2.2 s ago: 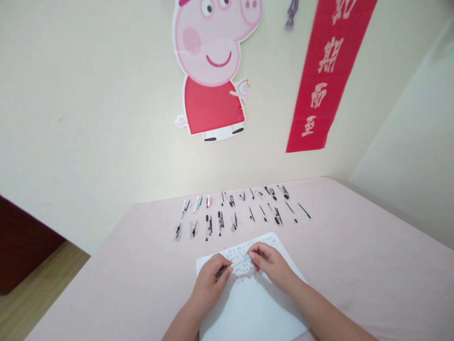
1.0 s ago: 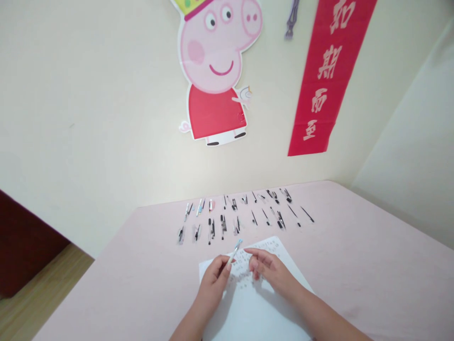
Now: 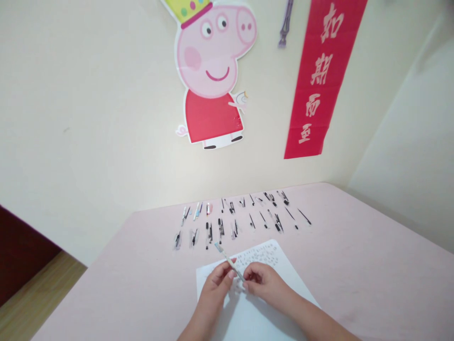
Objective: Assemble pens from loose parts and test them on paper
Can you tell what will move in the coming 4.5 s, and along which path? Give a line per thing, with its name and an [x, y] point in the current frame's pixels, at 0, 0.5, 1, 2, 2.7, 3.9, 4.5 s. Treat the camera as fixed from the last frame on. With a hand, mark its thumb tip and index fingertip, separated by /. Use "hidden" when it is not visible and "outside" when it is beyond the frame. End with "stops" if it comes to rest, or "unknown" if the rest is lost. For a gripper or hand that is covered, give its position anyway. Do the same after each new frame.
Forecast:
white pen with light blue cap: [230, 262] [291, 214] [302, 201] [298, 197] stops
left hand: [233, 272]/[236, 263] [240, 301]/[234, 264] [236, 305]/[234, 266] [239, 305]/[235, 266] [234, 302]/[233, 265] [232, 296]/[232, 266] [248, 246]/[251, 248]
right hand: [246, 287]/[246, 285] [293, 219]/[292, 219] [309, 210]/[309, 211] [307, 206]/[305, 206] [307, 211]/[308, 214] [304, 224]/[305, 221] [299, 218]/[298, 222]

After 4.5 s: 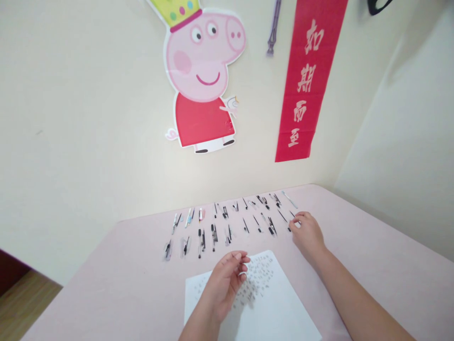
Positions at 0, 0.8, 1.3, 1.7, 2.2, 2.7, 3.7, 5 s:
translucent pen barrel: [296, 224] [230, 258] [221, 258] [219, 262] [218, 261] [216, 261] [215, 256] [227, 264]
black ink refill: [294, 217] [294, 217] [294, 217] [294, 217] [297, 210] [243, 240] [240, 261] [229, 264]
left hand: [242, 254]/[246, 255] [236, 255]/[239, 253] [222, 257]/[225, 253] [220, 258]/[224, 255] [219, 257]/[222, 257] [220, 257]/[219, 256] [218, 257]/[217, 256] [237, 265]/[237, 264]
right hand: [291, 221]/[291, 225] [266, 236]/[263, 234] [306, 231]/[310, 233] [306, 232]/[308, 237] [305, 227]/[305, 231] [263, 256]/[266, 257] [270, 269]/[268, 270] [250, 268]/[255, 271]

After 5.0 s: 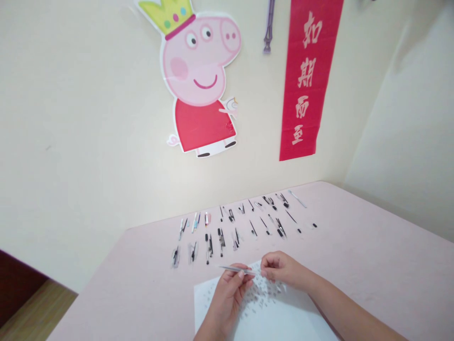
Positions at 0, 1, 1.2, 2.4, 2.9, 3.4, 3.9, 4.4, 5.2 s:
translucent pen barrel: [236, 270] [234, 268] [232, 266] [228, 265] [229, 265] [229, 265] [231, 264] stops
small black pen end cap: [314, 225] [314, 225] [314, 225] [320, 228] [296, 241] [257, 263] [253, 264] stops
left hand: [246, 271]/[246, 269] [241, 270]/[241, 266] [238, 268]/[237, 265] [235, 265]/[234, 260] [235, 265]/[234, 261] [235, 264]/[234, 260] [237, 265]/[236, 261] [240, 266]/[238, 262] [241, 267]/[239, 262]
right hand: [261, 274]/[266, 276] [264, 256]/[270, 263] [281, 232]/[281, 239] [324, 230]/[318, 227] [300, 226]/[296, 225] [260, 263]/[258, 265] [257, 266]/[254, 264] stops

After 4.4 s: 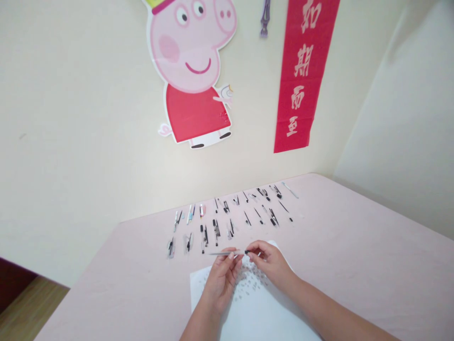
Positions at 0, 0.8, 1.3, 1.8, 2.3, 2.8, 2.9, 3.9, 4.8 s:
right hand: [249, 255]/[247, 253] [250, 254]/[247, 254] [250, 255]/[247, 254] [250, 255]/[247, 255] [250, 255]/[247, 255] [249, 253]/[249, 259] [250, 252]/[251, 260] [249, 253]/[251, 262] [250, 256]/[248, 257]

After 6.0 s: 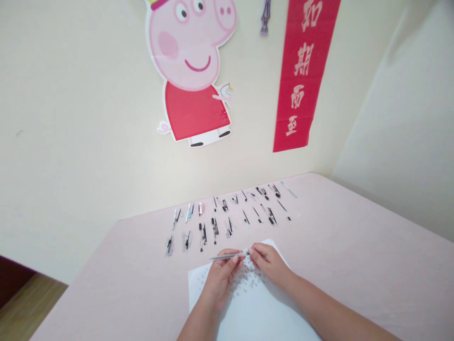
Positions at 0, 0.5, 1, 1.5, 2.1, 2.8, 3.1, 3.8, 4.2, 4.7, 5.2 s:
small black pen end cap: [248, 252] [247, 251] [246, 251] [248, 254] [247, 252] [247, 252] [246, 252] [246, 253] [246, 252] [247, 255] [241, 269]
right hand: [248, 249]/[255, 264] [248, 251]/[250, 259] [248, 251]/[249, 255] [249, 247]/[254, 264] [248, 249]/[252, 262] [248, 249]/[252, 263] [248, 250]/[249, 257] [248, 251]/[250, 258] [248, 250]/[250, 263] [249, 250]/[253, 266] [250, 251]/[246, 255]

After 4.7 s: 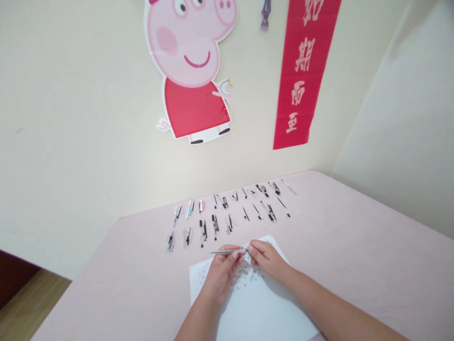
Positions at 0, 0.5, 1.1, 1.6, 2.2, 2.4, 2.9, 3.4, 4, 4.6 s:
translucent pen barrel: [228, 251] [233, 250] [266, 240] [268, 267] [263, 272] [262, 274] [263, 275] [262, 275] [266, 270] [266, 275]
small black pen end cap: [247, 250] [240, 264] [279, 240] [280, 257] [274, 263] [273, 265] [274, 266] [272, 265] [277, 259] [277, 265]
left hand: [238, 253]/[237, 249] [235, 247]/[239, 254] [231, 247]/[237, 256] [231, 246]/[237, 252] [239, 254]/[246, 259] stops
right hand: [248, 246]/[253, 261] [249, 246]/[246, 250] [255, 240]/[250, 249] [254, 283]/[252, 282] [254, 285]/[251, 288] [254, 285]/[251, 289] [255, 286]/[252, 289] [257, 287]/[253, 291] [260, 284]/[256, 285] [260, 286]/[256, 289]

